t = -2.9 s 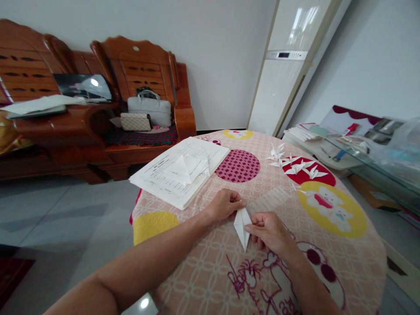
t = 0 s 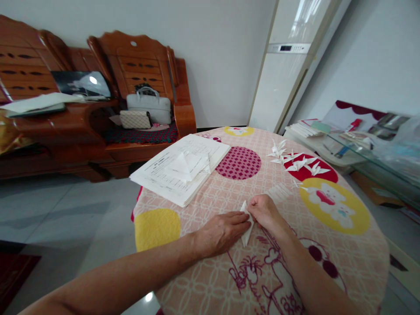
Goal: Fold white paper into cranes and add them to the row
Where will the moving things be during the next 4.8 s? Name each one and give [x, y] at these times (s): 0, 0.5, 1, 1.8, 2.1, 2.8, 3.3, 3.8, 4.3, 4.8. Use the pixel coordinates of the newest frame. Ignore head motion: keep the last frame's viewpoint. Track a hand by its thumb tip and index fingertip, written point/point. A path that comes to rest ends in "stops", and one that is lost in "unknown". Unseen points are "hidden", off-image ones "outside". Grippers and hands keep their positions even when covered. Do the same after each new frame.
left hand: [243, 234]/[254, 231] [243, 233]/[251, 232] [242, 234]/[254, 229] [241, 231]/[254, 226] [242, 232]/[255, 228] [242, 233]/[256, 228] [242, 233]/[256, 222] [242, 233]/[256, 224] [241, 234]/[255, 227] [243, 234]/[256, 228]
right hand: [251, 209]/[250, 214] [244, 207]/[251, 210] [253, 216]/[254, 223] [261, 234]/[249, 233] [260, 241]/[247, 238] [259, 244]/[247, 245] [253, 246]/[244, 241] [253, 248]/[250, 253] [256, 244]/[247, 244] [256, 245]/[243, 238]

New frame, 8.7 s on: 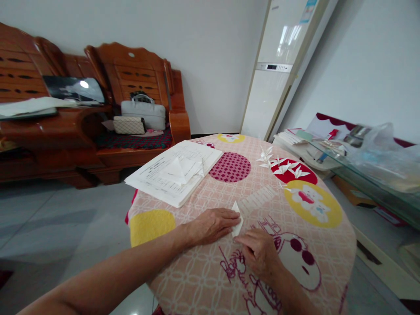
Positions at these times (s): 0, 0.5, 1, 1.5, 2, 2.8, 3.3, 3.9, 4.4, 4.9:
diamond-shaped folded white paper: [237, 220] [236, 221] [235, 221] [235, 220] [234, 221] [239, 194] [241, 194] [240, 198] [243, 191] [244, 194]
left hand: [232, 231]/[243, 223] [233, 230]/[244, 215] [232, 212]/[243, 204] [238, 211]/[240, 199] [237, 210]/[242, 200] [245, 183]/[239, 190] [247, 182]/[241, 189] [240, 178]/[232, 187] [244, 184]/[237, 192] [244, 186]/[236, 191]
right hand: [246, 243]/[235, 245] [245, 243]/[234, 237] [244, 244]/[234, 239] [246, 245]/[234, 240] [245, 219]/[248, 226] [243, 190]/[242, 201] [245, 188]/[246, 198] [243, 192]/[244, 201] [247, 187]/[245, 197] [245, 189]/[242, 196]

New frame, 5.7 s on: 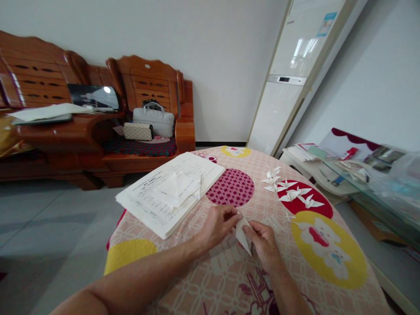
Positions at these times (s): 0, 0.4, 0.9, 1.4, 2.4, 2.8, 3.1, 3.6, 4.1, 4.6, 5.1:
diamond-shaped folded white paper: [244, 233] [244, 231] [239, 238] [234, 231] stops
left hand: [241, 216]/[238, 223] [237, 211]/[233, 221] [224, 228]/[221, 235] [221, 222]/[218, 229] [232, 237]/[228, 239] [233, 237]/[229, 238] [233, 236]/[228, 238] [232, 235]/[227, 238] [231, 233]/[226, 237] [228, 230]/[227, 233] [229, 233]/[229, 233]
right hand: [244, 227]/[244, 237] [244, 227]/[242, 235] [253, 235]/[247, 238] [242, 241]/[236, 244] [238, 238]/[236, 240] [237, 237]/[236, 241] [238, 237]/[236, 242] [238, 237]/[236, 242] [240, 237]/[236, 244] [242, 234]/[239, 241] [243, 232]/[241, 239]

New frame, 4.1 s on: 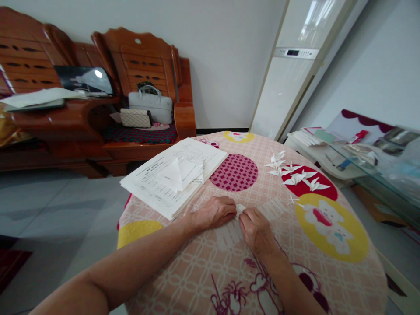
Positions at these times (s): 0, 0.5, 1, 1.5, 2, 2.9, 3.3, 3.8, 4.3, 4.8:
left hand: [235, 214]/[230, 218] [232, 212]/[231, 215] [233, 215]/[233, 214] [234, 212]/[234, 214] [233, 210]/[233, 214] [232, 212]/[233, 214] [234, 212]/[233, 212] [226, 210]/[232, 208] [236, 214]/[238, 208] [237, 212]/[237, 211]
right hand: [244, 218]/[240, 224] [246, 216]/[242, 222] [247, 213]/[244, 220] [246, 212]/[245, 220] [246, 213]/[245, 220] [249, 215]/[247, 215] stops

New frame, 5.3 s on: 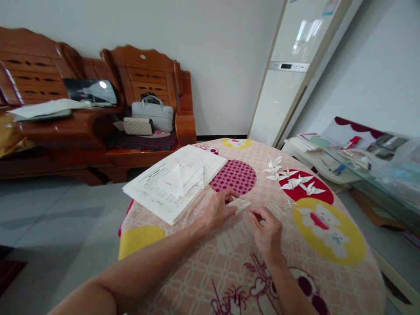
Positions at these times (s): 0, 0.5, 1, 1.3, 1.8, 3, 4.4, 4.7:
diamond-shaped folded white paper: [239, 206] [247, 211] [245, 210] [245, 212] [247, 212] [240, 221] stops
left hand: [235, 211]/[238, 200] [246, 216]/[243, 201] [246, 215]/[244, 203] [246, 211]/[241, 210] [248, 217]/[244, 213] [234, 227]/[239, 225] [236, 222]/[235, 226] [236, 221]/[235, 226]
right hand: [252, 213]/[249, 214] [246, 212]/[243, 215] [246, 213]/[244, 212] [248, 212]/[246, 216] [247, 217]/[248, 223] [245, 229]/[241, 233] [250, 222]/[248, 230] [249, 222]/[247, 229]

